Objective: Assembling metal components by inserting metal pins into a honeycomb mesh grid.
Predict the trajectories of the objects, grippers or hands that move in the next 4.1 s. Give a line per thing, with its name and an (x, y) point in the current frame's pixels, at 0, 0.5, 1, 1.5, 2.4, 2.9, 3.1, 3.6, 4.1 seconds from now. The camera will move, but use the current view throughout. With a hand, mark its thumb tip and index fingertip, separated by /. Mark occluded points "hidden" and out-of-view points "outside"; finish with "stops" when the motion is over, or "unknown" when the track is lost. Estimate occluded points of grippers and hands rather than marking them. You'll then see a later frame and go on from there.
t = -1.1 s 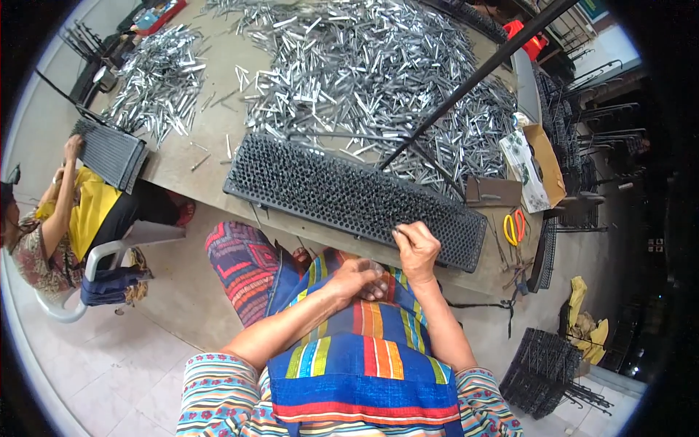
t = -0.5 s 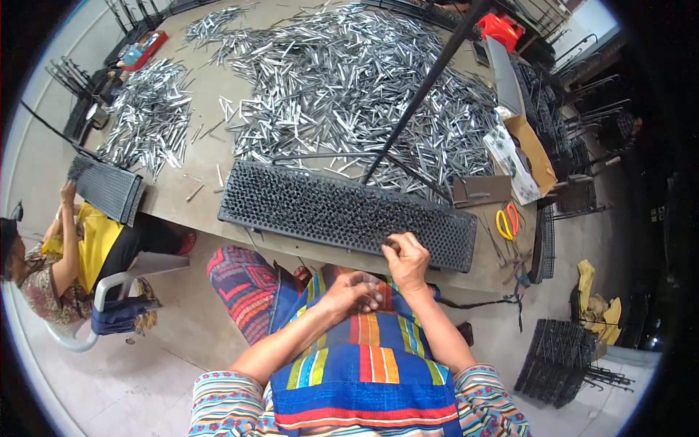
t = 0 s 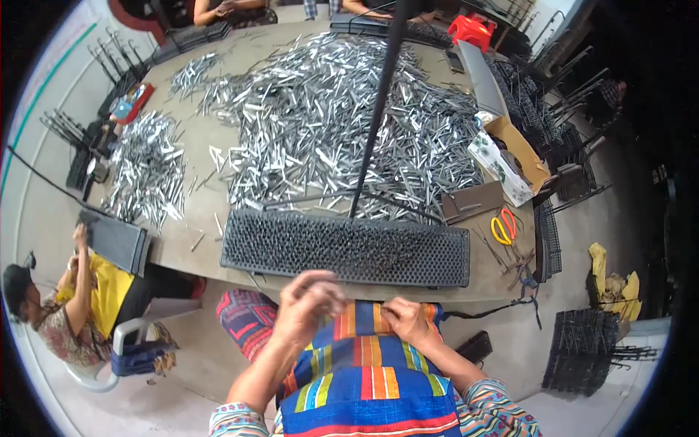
bunch of metal pins: hidden hidden hidden hidden (383, 180) (360, 150) (350, 138) (375, 111) (380, 117)
left hand: (325, 290)/(331, 275) (375, 180)/(385, 143) (382, 205)/(405, 164) (386, 204)/(414, 168) (380, 201)/(392, 185) (367, 157)/(365, 146) (360, 134)/(354, 130) (389, 117)/(374, 109) (400, 125)/(374, 95)
right hand: (386, 311)/(387, 306) (391, 323)/(391, 317) (391, 329)/(388, 326) (391, 328)/(388, 325) (391, 325)/(387, 324) (412, 320)/(409, 313) (423, 261)/(422, 254) (392, 120)/(376, 121) (390, 128)/(371, 124)

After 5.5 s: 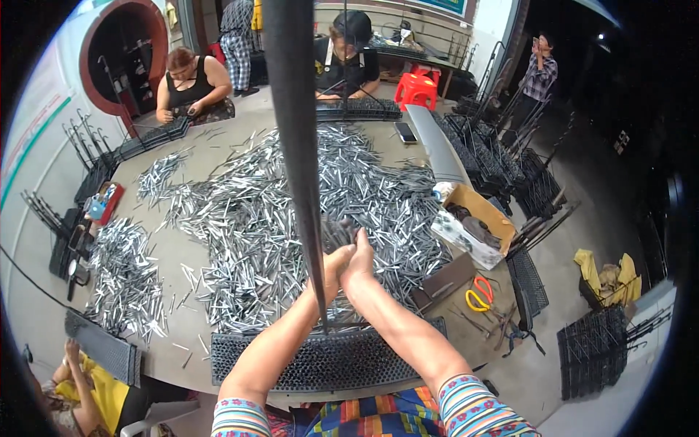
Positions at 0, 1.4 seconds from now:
bunch of metal pins: (339, 234) (323, 247)
left hand: (352, 246)/(347, 234) (332, 240)/(327, 240)
right hand: (364, 228)/(343, 231) (352, 238)/(340, 244)

